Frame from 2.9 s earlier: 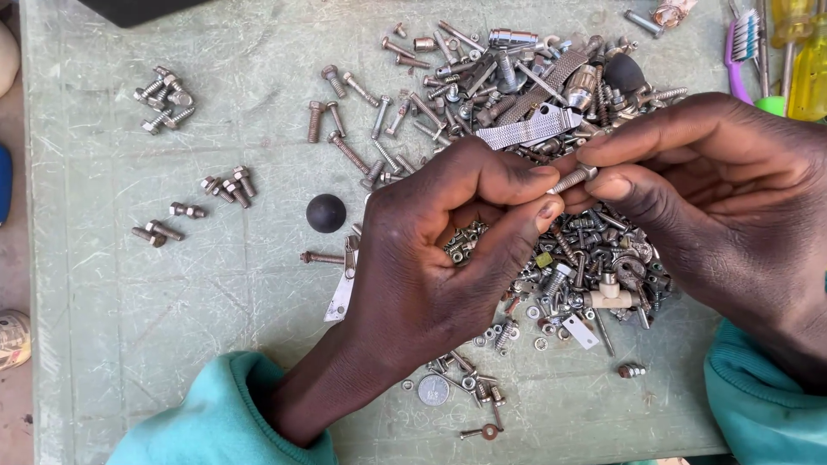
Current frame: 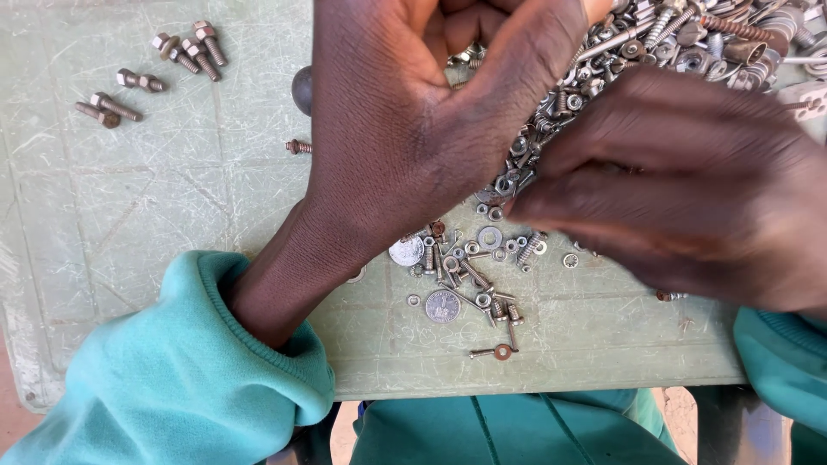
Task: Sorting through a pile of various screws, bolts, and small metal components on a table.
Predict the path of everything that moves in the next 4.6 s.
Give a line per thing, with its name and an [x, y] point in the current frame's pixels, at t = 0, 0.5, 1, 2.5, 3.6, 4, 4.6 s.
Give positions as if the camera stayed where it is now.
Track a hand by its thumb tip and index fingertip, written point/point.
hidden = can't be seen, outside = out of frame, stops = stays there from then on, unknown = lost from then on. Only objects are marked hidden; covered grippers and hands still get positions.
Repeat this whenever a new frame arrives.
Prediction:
steel hex bolt: hidden hidden hidden [709, 61] [766, 49] [755, 29] [752, 30]
silver hex nut: hidden hidden outside [710, 51] [810, 23] [774, 22] [772, 22]
left hand: outside/[539, 16] outside outside [701, 95]/[673, 111] [712, 92]/[699, 84] [703, 72]/[695, 58] [705, 66]/[693, 59]
right hand: [511, 226]/[501, 207] [500, 199]/[546, 212] outside [743, 35]/[685, 55] unknown

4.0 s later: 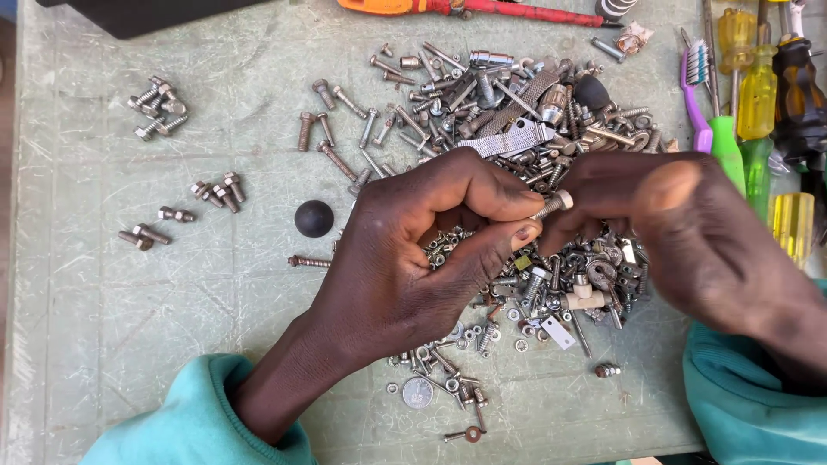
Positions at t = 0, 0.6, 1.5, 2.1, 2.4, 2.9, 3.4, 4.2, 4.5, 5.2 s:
steel hex bolt: [548, 208] [542, 210] [542, 202] [535, 207] [540, 207] [539, 198] [530, 197] [571, 202] [404, 200] [198, 197]
silver hex nut: [563, 200] [554, 205] [547, 203] [541, 210] [545, 209] [537, 198] [525, 196] [564, 199] [398, 197] [192, 194]
left hand: [527, 229]/[524, 220] [528, 225]/[523, 221] [524, 216]/[523, 201] [523, 216]/[521, 202] [523, 219]/[520, 193] [518, 212]/[517, 190] [515, 210]/[513, 185] [526, 243]/[529, 211] [254, 228]/[251, 232] [126, 251]/[92, 224]
right hand: [680, 182]/[552, 216] [719, 183]/[556, 217] [550, 212]/[558, 185] [733, 241]/[583, 177] [662, 239]/[573, 165] [685, 227]/[568, 145] [645, 245]/[548, 154] [585, 186]/[537, 151] [626, 157]/[569, 145] unknown

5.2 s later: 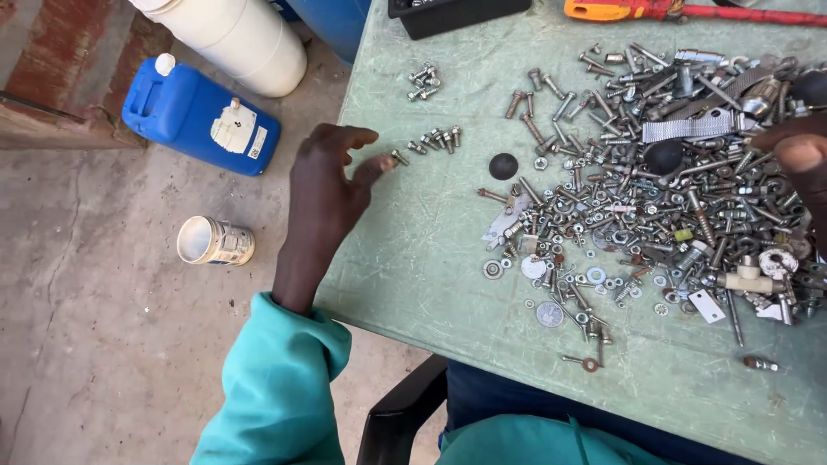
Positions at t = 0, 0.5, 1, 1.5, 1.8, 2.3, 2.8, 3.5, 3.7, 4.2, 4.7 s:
dull steel hex bolt: [401, 158] [413, 151] [439, 157] [517, 153] [568, 150] [661, 145] [659, 143] [660, 163] [662, 165] [661, 154] [657, 151]
steel hex nut: hidden hidden hidden hidden hidden [702, 133] [684, 153] [679, 158] [678, 159] [679, 143] [668, 145]
left hand: [388, 156]/[377, 137] [412, 158]/[405, 149] [435, 150]/[428, 144] [615, 88]/[635, 72] [604, 95]/[605, 84] [643, 155]/[642, 137] [642, 162]/[632, 148] [648, 179]/[634, 162] [651, 181]/[636, 165] [651, 172]/[631, 158] [648, 166]/[629, 151]

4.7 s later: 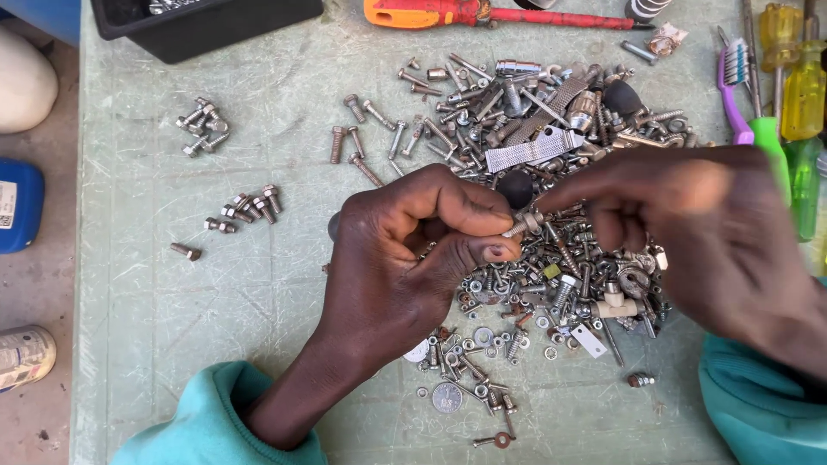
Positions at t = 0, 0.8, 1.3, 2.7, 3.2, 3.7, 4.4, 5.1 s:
dull steel hex bolt: [522, 226] [537, 221] [534, 209] [533, 237] [538, 243] [536, 256] stops
steel hex nut: [532, 222] [543, 222] [538, 209] [539, 239] [543, 246] [536, 261] stops
left hand: [517, 248]/[493, 234] [516, 235]/[511, 214] [513, 223]/[509, 208] [533, 249]/[527, 230] [542, 271]/[534, 236] [531, 271]/[522, 266] [539, 279]/[533, 257] [537, 277]/[527, 263]
right hand: [677, 196]/[554, 216] [545, 231]/[550, 202] [707, 244]/[561, 183] [540, 253]/[557, 225] [549, 253]/[566, 228] [549, 270]/[563, 243] stops

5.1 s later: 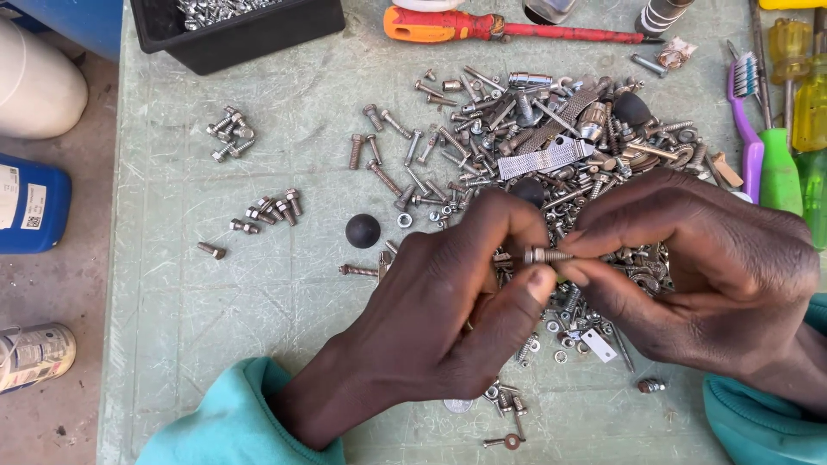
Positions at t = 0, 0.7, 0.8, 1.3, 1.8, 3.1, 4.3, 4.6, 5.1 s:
dull steel hex bolt: [547, 256] [553, 248] [556, 255] [497, 200] hidden [261, 245] stops
steel hex nut: [539, 256] hidden hidden hidden hidden [261, 238] stops
left hand: [542, 271]/[533, 259] [527, 248]/[539, 251] [543, 260]/[537, 260] [477, 222]/[490, 209] [225, 308]/[222, 291] [415, 185]/[449, 197] [418, 177]/[435, 153] [410, 180]/[431, 162] [415, 183]/[429, 168]
right hand: [556, 265]/[573, 242] [560, 261]/[580, 238] [559, 262]/[579, 238] [555, 235]/[577, 170] [551, 233]/[550, 179] [517, 382]/[448, 370] [485, 298]/[448, 283] [463, 303]/[433, 293] [490, 317]/[480, 284]

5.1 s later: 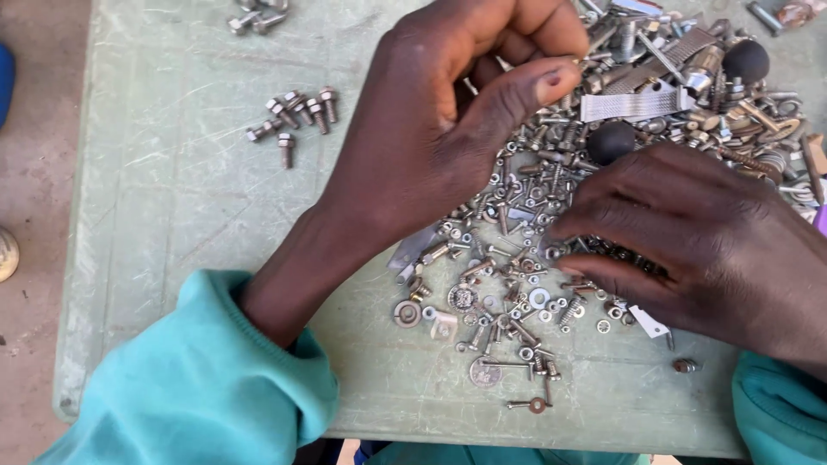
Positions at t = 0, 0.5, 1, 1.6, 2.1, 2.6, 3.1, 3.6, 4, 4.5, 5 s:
brownish steel hex bolt: hidden hidden [589, 74] [591, 94] [654, 125] [661, 155] [648, 166] [670, 195] [669, 187] [650, 175] [642, 168]
small steel hex nut: hidden hidden hidden hidden [724, 112] [681, 155] [686, 176] [691, 197] [690, 185] [672, 173] [660, 167]
left hand: [570, 68]/[575, 59] [583, 75]/[579, 69] [582, 77]/[584, 69] [573, 97]/[589, 73] [626, 144]/[632, 107] [637, 173]/[631, 150] [622, 192]/[621, 171] [637, 226]/[634, 194] [629, 222]/[629, 192] [616, 210]/[610, 175] [613, 197]/[607, 168]
right hand: [558, 270]/[553, 231] [588, 206]/[555, 207] [568, 202]/[540, 191] [559, 236]/[568, 226] [710, 138]/[733, 88] [672, 176]/[689, 132] [704, 163]/[684, 151] [688, 217]/[692, 175] outside/[695, 168] outside/[674, 163] outside/[664, 146]

